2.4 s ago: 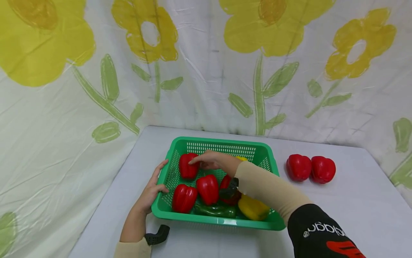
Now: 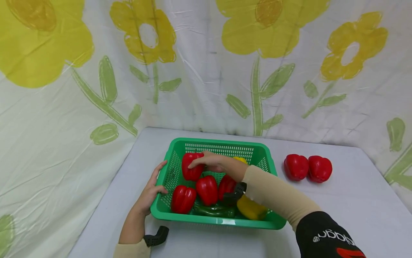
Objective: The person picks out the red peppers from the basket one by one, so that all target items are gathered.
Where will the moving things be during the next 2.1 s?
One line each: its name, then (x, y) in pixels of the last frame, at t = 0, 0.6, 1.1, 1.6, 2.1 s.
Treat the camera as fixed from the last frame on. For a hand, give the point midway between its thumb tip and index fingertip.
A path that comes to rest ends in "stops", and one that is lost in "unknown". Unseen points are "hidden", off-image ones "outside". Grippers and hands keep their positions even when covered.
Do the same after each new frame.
red bell pepper: (192, 166) (201, 166) (211, 166) (224, 163) (238, 162)
right hand: (187, 164) (196, 163) (206, 163) (220, 159) (235, 159)

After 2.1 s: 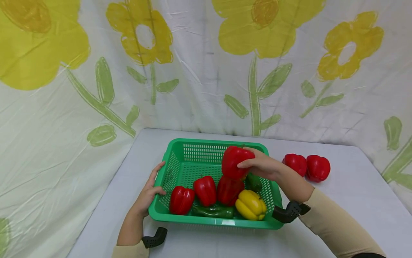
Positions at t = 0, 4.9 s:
red bell pepper: (236, 162) (352, 166)
right hand: (233, 159) (362, 158)

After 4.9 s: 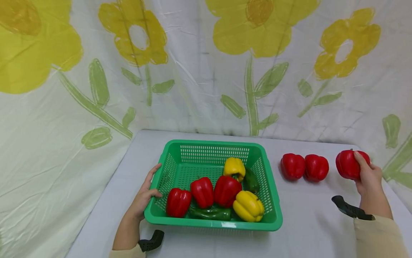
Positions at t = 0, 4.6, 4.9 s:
red bell pepper: (351, 165) (339, 168) (339, 169)
right hand: (360, 157) (323, 160) (318, 161)

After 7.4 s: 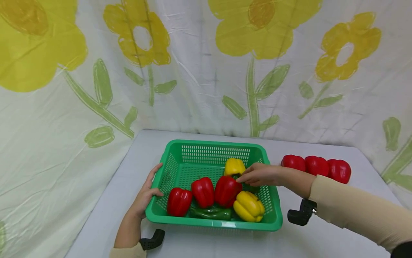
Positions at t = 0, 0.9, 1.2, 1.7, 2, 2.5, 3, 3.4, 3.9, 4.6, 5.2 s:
red bell pepper: (227, 191) (222, 190) (222, 190) (220, 190) (220, 190) (220, 191) (221, 190) (221, 191) (221, 189) (222, 189) (227, 183)
right hand: (236, 180) (221, 187) (220, 186) (218, 188) (218, 188) (219, 189) (219, 190) (218, 188) (215, 187) (216, 185) (222, 173)

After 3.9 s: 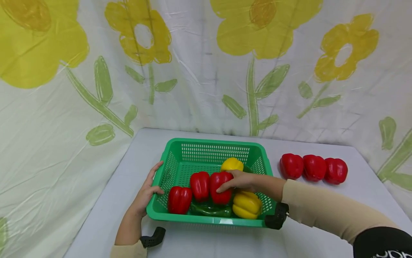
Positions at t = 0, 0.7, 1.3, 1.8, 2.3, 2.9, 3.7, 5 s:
red bell pepper: (221, 187) (222, 187) (227, 181) (241, 180) (258, 183) (283, 186) (303, 191) (299, 195)
right hand: (215, 186) (216, 183) (222, 172) (234, 169) (254, 171) (283, 173) (303, 180) (302, 185)

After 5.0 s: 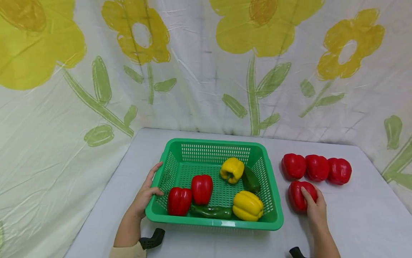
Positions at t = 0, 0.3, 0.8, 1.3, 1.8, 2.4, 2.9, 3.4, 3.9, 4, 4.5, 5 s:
right hand: (305, 186) (307, 185) (314, 184) (309, 174) (290, 164) (259, 162) (240, 163) (226, 166) (214, 173) (212, 173) (205, 179) (201, 181)

